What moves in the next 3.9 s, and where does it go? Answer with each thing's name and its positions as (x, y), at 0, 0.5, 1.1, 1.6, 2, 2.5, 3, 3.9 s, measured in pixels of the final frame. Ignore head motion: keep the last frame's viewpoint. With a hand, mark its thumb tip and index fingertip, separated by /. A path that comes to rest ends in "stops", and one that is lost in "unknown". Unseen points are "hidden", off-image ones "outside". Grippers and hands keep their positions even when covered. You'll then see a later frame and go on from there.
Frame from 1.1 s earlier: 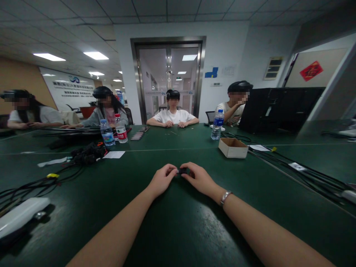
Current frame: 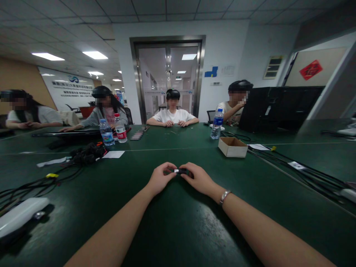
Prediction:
left hand: (175, 174)/(176, 170) (175, 168)/(176, 171) (176, 170)/(177, 168) (177, 173)/(178, 166) (176, 170)/(177, 166) (176, 169)/(176, 169) (176, 168)/(175, 173) (177, 168)/(173, 181)

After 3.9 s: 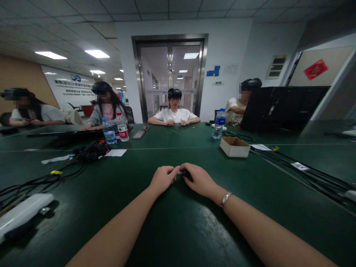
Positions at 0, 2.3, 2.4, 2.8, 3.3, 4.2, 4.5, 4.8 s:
black USB adapter with metal plug: (184, 173) hidden hidden (311, 184) stops
black USB adapter with metal plug: (38, 215) (162, 170) (161, 170) (174, 161) (181, 162) (184, 165) stops
left hand: (180, 167)/(176, 180) (165, 172)/(166, 170) (163, 172)/(163, 172) (178, 164)/(178, 164) (180, 158)/(182, 159) (179, 165)/(176, 161) stops

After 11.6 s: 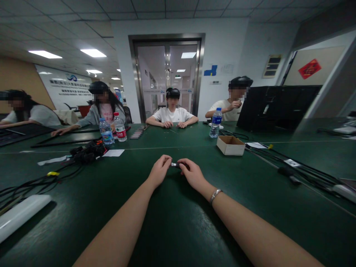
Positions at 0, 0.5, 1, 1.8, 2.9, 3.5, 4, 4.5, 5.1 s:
black USB adapter with metal plug: (289, 175) (289, 175) (289, 175) (289, 175) (289, 175) (283, 171) (274, 168) (208, 167) (182, 167)
black USB adapter with metal plug: (177, 165) (177, 166) (177, 166) (177, 166) (136, 165) hidden hidden (44, 210) (44, 210)
left hand: (171, 161)/(172, 163) (174, 162)/(171, 172) (173, 162)/(173, 169) (174, 162)/(173, 167) (141, 164)/(140, 166) unknown
right hand: (180, 165)/(177, 163) (180, 166)/(177, 163) (180, 166)/(177, 163) (180, 166)/(177, 164) (204, 166)/(201, 160) (277, 166)/(284, 164) (274, 168)/(271, 166) (210, 169)/(205, 165) (180, 161)/(181, 159)

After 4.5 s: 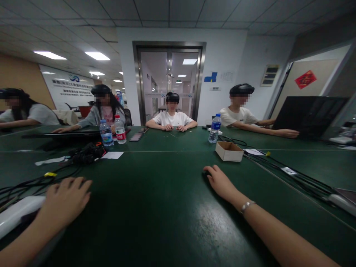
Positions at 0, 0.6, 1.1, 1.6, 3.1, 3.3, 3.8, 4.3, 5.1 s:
black USB adapter with metal plug: (207, 173) (181, 172) (178, 166) stops
right hand: (209, 175)/(203, 171) (179, 166)/(180, 164) (182, 162)/(185, 160) (180, 164)/(182, 161) (177, 170)/(178, 161) (177, 168)/(178, 162) (177, 166)/(177, 163) stops

